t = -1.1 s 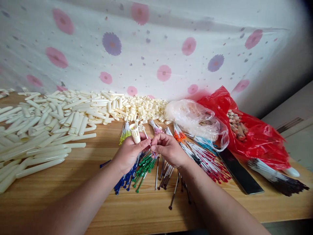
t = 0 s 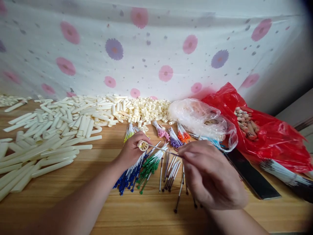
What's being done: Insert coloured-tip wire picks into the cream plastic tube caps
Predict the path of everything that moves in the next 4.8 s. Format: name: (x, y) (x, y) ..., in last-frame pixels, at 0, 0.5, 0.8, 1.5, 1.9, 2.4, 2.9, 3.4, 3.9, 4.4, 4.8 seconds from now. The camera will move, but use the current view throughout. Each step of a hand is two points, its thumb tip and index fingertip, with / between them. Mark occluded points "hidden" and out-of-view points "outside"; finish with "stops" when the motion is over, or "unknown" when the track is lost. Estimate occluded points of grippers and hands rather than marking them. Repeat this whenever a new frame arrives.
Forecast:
cream slotted plastic tube: (142, 145) (146, 148) (150, 143) (152, 141) (154, 141) (145, 141) (149, 148) (151, 148) (153, 145) (150, 139) (149, 141)
purple-tipped pick: (165, 151) (158, 152) (158, 145) hidden hidden hidden hidden hidden hidden hidden hidden
metal tweezers: (166, 166) (166, 166) (166, 166) (166, 166) (166, 166) (166, 166) (187, 156) (183, 156) (187, 153) (168, 176) (163, 174)
left hand: (154, 144)/(150, 147) (154, 147)/(153, 149) (154, 147)/(155, 140) (152, 142)/(151, 138) (149, 142)/(153, 143) (154, 145)/(148, 150) (159, 149)/(153, 153) (159, 149)/(156, 151) (158, 148)/(157, 151) (156, 144)/(152, 148) (155, 145)/(152, 148)
right hand: (186, 164)/(185, 157) (162, 157)/(156, 153) (163, 145)/(162, 147) (163, 142)/(163, 144) (176, 139)/(172, 138) (166, 162)/(167, 166) (179, 159)/(185, 159) (175, 157)/(179, 159) (176, 155)/(181, 155) (167, 174)/(169, 176) (190, 133)/(186, 134)

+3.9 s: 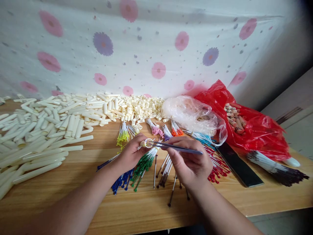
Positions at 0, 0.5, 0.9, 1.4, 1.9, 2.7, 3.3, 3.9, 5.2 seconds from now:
cream slotted plastic tube: (146, 143) (143, 137) (142, 139) (141, 137) (138, 136) (127, 131) (137, 142) (135, 142) (144, 138)
metal tweezers: (176, 148) (161, 172) (156, 170) stops
orange-tipped pick: hidden hidden hidden hidden (153, 140) (145, 148) (149, 139) (164, 139) (151, 138)
left hand: (151, 146)/(151, 148) (149, 141)/(145, 146) (148, 142)/(145, 146) (146, 141)/(145, 144) (151, 142)/(151, 143) (143, 136)/(139, 139) (151, 145)/(149, 149) (147, 141)/(144, 145) (143, 141)/(147, 135)
right hand: (168, 151)/(171, 150) (160, 170)/(163, 172) (183, 129)/(180, 131) (173, 124)/(176, 125) (148, 133)/(154, 136) (145, 154)/(137, 153) (151, 138)/(154, 138) (186, 136)/(185, 135) (157, 141)/(153, 141)

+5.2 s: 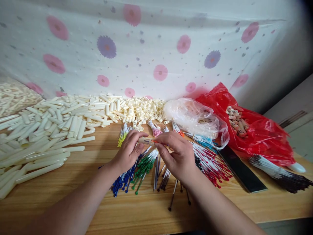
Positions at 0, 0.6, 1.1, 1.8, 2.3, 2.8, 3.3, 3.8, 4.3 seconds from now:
cream slotted plastic tube: (145, 140) (146, 142) (143, 139) (141, 134) stops
left hand: (144, 144)/(148, 137) (145, 144)/(146, 139) (142, 142)/(142, 136) (140, 137)/(141, 136) stops
right hand: (158, 144)/(154, 144) (158, 144)/(156, 146) (155, 141)/(150, 142) (205, 144)/(204, 144) (209, 144)/(207, 144) (197, 141)/(196, 142) (203, 143)/(200, 144) (200, 143)/(200, 143) (197, 138)/(198, 135)

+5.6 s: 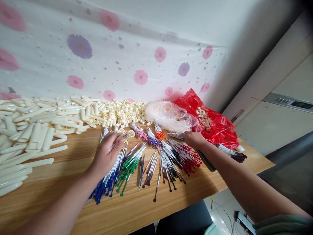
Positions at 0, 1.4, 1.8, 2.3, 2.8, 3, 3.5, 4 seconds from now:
cream slotted plastic tube: (125, 136) (104, 137) (108, 137) (123, 150) (126, 152) (127, 147) (128, 141) (131, 144)
light-blue-tipped pick: (176, 135) (123, 141) (124, 141) (142, 145) (137, 149) (137, 145) hidden hidden
left hand: (123, 139)/(124, 139) (127, 138)/(123, 141) (128, 141)/(126, 144) (131, 147)/(130, 150) (132, 147)/(132, 150) (131, 145)/(130, 144) (126, 143)/(128, 138) (129, 145)/(129, 141)
right hand: (185, 138)/(179, 136) (136, 149)/(134, 143) (135, 151)/(133, 148) (161, 151)/(160, 149) (143, 154)/(142, 155) (144, 149)/(144, 149) (144, 144)/(139, 142) (143, 144)/(143, 146)

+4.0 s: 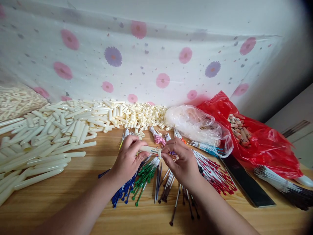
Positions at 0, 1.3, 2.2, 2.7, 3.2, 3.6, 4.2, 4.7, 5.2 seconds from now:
cream slotted plastic tube: (150, 150) (131, 143) (126, 137) (129, 138) (131, 138) (130, 144) (132, 148) (136, 155) (139, 154)
dark-blue-tipped pick: hidden hidden hidden hidden hidden (147, 150) (149, 149) (174, 160) (147, 160)
left hand: (148, 152)/(148, 146) (143, 144)/(137, 152) (135, 138)/(134, 144) (138, 139)/(135, 145) (142, 141)/(139, 144) (147, 150)/(146, 150) (149, 153)/(150, 151) (147, 148)/(147, 150) (150, 150)/(150, 150)
right hand: (163, 153)/(163, 156) (182, 137)/(181, 137) (148, 156)/(146, 157) (147, 160)/(146, 162) (142, 167)/(141, 173) (145, 152)/(149, 152) (153, 146)/(154, 143) (193, 166)/(193, 161) (158, 173)/(152, 168)

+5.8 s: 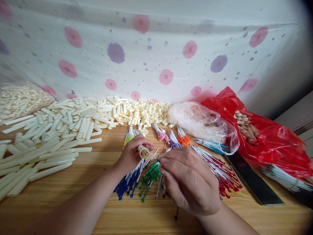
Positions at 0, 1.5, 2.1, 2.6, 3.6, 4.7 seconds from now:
cream slotted plastic tube: (143, 151) (149, 143) (148, 141) (147, 142) (157, 151) (147, 144)
dark-blue-tipped pick: (153, 156) (154, 144) hidden hidden hidden hidden
left hand: (154, 148)/(154, 149) (147, 145)/(147, 139) (146, 142)/(145, 138) (152, 147)/(148, 149) (160, 164)/(158, 161) (158, 156)/(158, 156)
right hand: (165, 170)/(159, 166) (162, 145)/(159, 148) (170, 138)/(165, 136) (162, 163)/(157, 163) (162, 160)/(158, 163) (166, 149)/(169, 150)

